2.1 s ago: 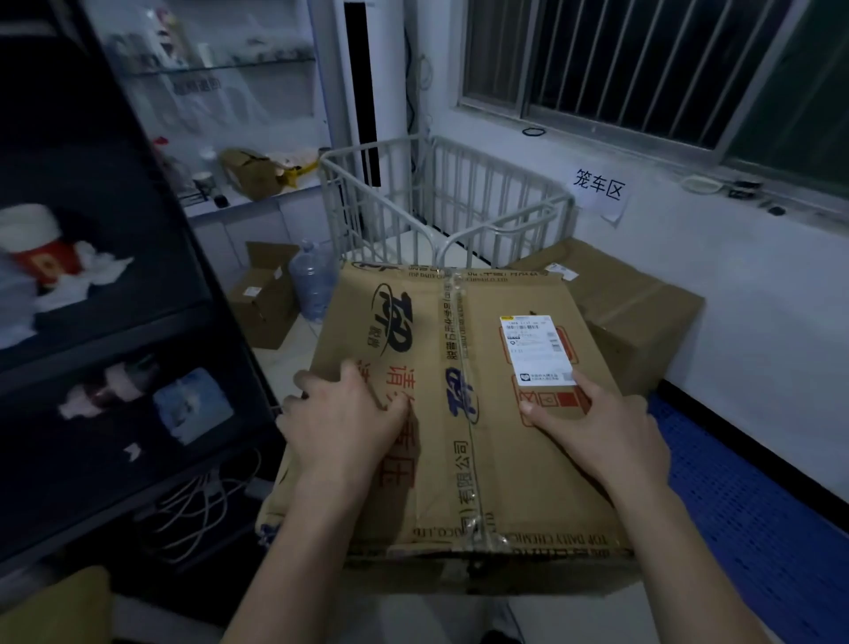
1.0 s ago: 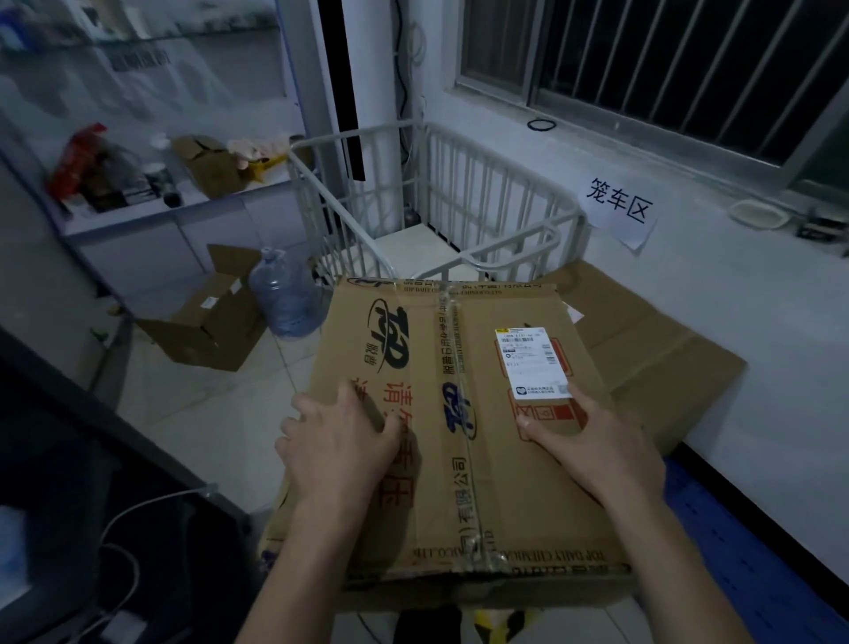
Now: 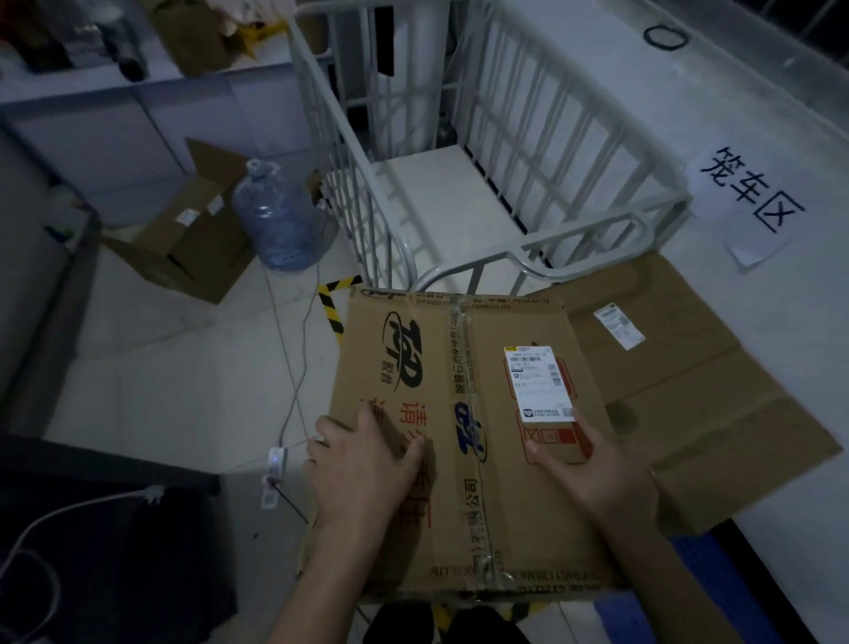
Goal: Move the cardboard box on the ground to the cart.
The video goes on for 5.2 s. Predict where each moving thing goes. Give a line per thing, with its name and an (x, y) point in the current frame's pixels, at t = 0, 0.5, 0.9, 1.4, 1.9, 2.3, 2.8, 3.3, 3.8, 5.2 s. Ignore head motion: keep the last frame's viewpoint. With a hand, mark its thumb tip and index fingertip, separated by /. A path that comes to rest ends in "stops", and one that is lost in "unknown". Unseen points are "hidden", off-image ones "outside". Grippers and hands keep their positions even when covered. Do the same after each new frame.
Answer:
cardboard box with TOP logo and red print: (467, 441) (481, 416) (484, 405) (486, 407) (503, 399) stops
left hand: (423, 432)/(366, 413) (454, 420)/(397, 403) (468, 424)/(408, 412) (477, 436)/(416, 421) (492, 429)/(436, 414) (481, 419)/(447, 404) (458, 421)/(415, 407) (458, 392)/(400, 359) (479, 368)/(424, 337) unknown
right hand: (531, 446)/(573, 401) (528, 426)/(553, 391) (522, 396)/(541, 371) (524, 403)/(542, 374) (543, 390)/(555, 368) (545, 395)/(550, 376) (594, 404)/(595, 369) (594, 373)/(595, 326) (591, 374)/(596, 300) outside

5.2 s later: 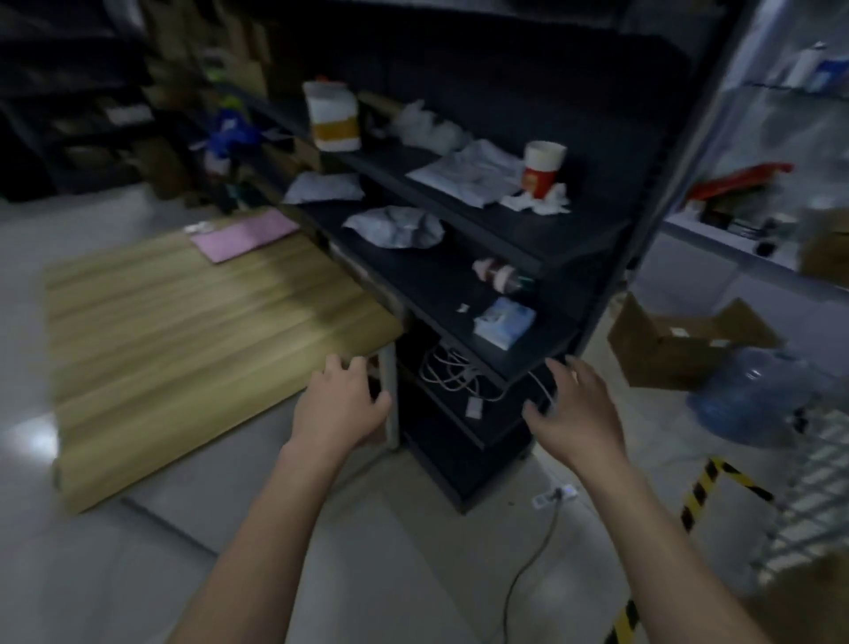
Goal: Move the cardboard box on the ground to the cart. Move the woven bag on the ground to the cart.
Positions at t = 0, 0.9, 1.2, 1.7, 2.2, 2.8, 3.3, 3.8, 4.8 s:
left hand: (385, 388)/(361, 374) (38, 458)/outside outside outside outside outside outside outside (83, 454)/(65, 418)
right hand: (526, 394)/(550, 354) (231, 380)/(244, 344) (177, 360)/(186, 329) (59, 357)/(70, 327) outside outside outside (5, 430)/(33, 378) (101, 453)/(97, 412)

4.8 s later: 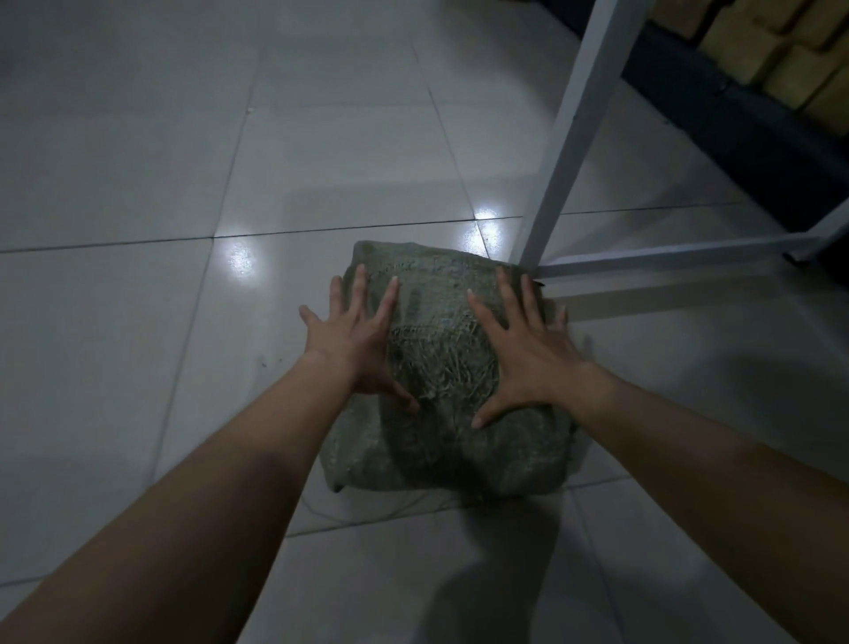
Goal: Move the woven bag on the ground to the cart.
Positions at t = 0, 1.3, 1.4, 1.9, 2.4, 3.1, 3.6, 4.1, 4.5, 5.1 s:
green woven bag: (444, 369) (449, 357) (450, 350) outside hidden hidden hidden hidden hidden hidden
left hand: (418, 406)/(394, 274) (435, 362)/(418, 314) (431, 347)/(418, 301) outside unknown
right hand: (473, 431)/(472, 292) (487, 384)/(468, 340) (486, 371)/(469, 328) (608, 150)/outside unknown

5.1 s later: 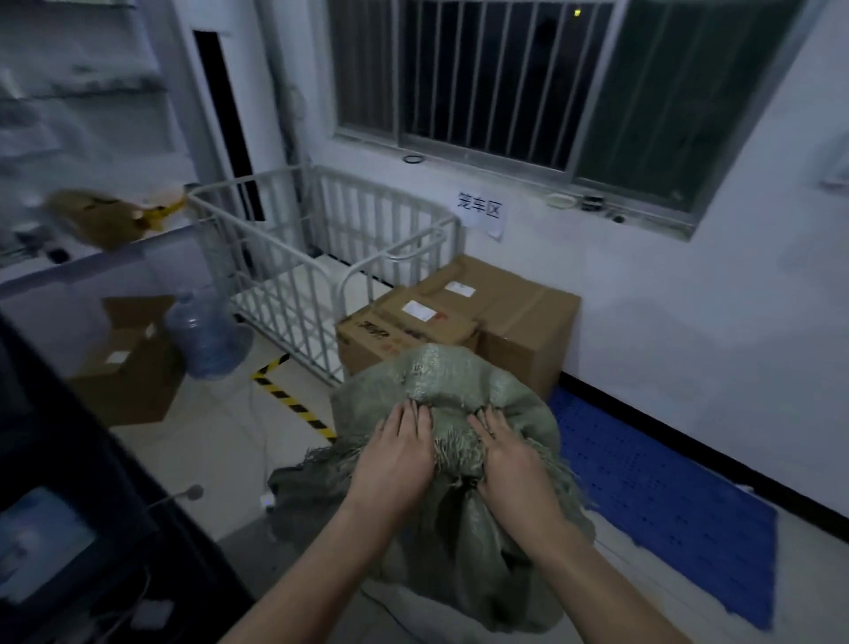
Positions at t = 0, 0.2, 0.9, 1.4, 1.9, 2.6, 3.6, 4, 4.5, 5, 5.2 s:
green woven bag: (448, 475) (499, 436) (558, 348) (532, 333) (519, 384) (495, 464) (487, 453) stops
left hand: (415, 432)/(422, 386) (466, 403)/(477, 361) (529, 328)/(546, 301) (511, 321)/(527, 308) (507, 374)/(518, 362) (483, 467)/(486, 467) (497, 369)/(498, 351) (481, 285)/(474, 276) (451, 256)/(444, 242) (388, 242)/(390, 216) (380, 238)/(382, 216)
right hand: (488, 500)/(477, 429) (525, 438)/(521, 387) (570, 369)/(576, 328) (550, 369)/(560, 333) (533, 422)/(542, 390) (499, 495)/(511, 482) (529, 394)/(546, 375) (541, 324)/(563, 308) (511, 280)/(533, 264) (446, 267)/(466, 267) (440, 258)/(454, 260)

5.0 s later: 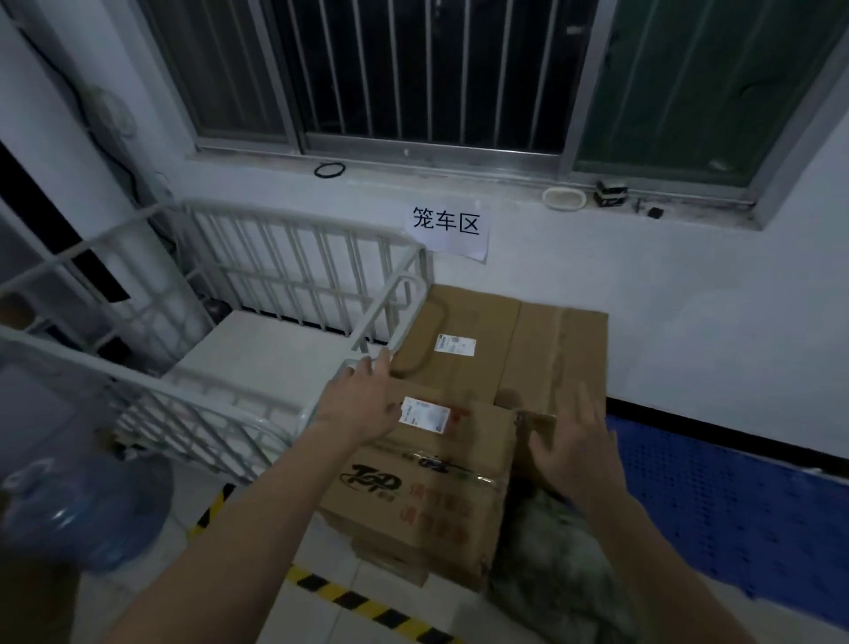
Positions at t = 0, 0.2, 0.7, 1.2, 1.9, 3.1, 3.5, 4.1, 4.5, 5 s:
cardboard box with TOP logo and red print: (418, 471) (418, 471) (418, 471) (418, 471) (418, 471) (440, 451) (467, 431) (453, 342) (421, 310) (340, 287)
left hand: (398, 402)/(381, 343) (375, 391)/(360, 338) (393, 389)/(383, 349) (401, 397)/(389, 361) (391, 438)/(384, 410) (406, 437)/(384, 408) (417, 397)/(396, 378) (393, 314)/(364, 294) (356, 278)/(328, 261) (281, 255)/(247, 223)
right hand: (532, 432)/(556, 411) (516, 417)/(529, 400) (508, 412)/(531, 377) (492, 424)/(513, 391) (473, 488)/(492, 454) (484, 453)/(524, 448) (528, 426)/(565, 431) (536, 331)/(582, 328) (507, 304)/(548, 298) (425, 278)/(471, 264)

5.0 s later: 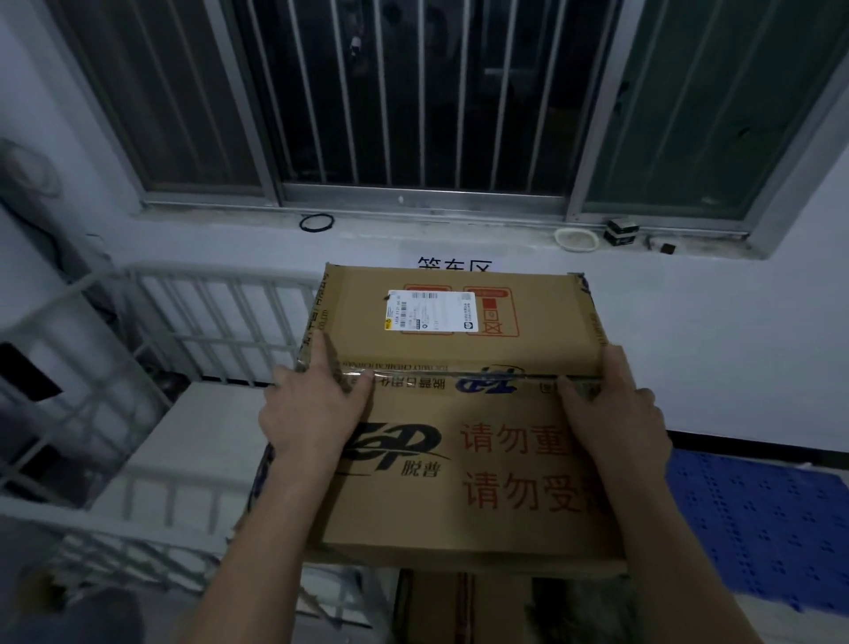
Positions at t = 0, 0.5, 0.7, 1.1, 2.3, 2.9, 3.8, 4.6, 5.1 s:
cardboard box with TOP logo and red print: (451, 396) (338, 397) (322, 405) (299, 396) (275, 420) (312, 474) (327, 524) stops
left hand: (370, 364)/(313, 325) (272, 355)/(212, 318) (264, 364)/(195, 323) (240, 361)/(169, 362) (245, 407)/(224, 384) (285, 473)/(265, 446) (289, 546)/(279, 499) (288, 485)/(287, 447) (232, 401)/(226, 386)
right hand: (564, 375)/(608, 351) (423, 372)/(489, 368) (409, 383)/(476, 373) (388, 380)/(448, 404) (303, 435)/(356, 421) (328, 491)/(376, 471) (345, 547)/(389, 517) (339, 501)/(358, 483) (298, 426)/(327, 399)

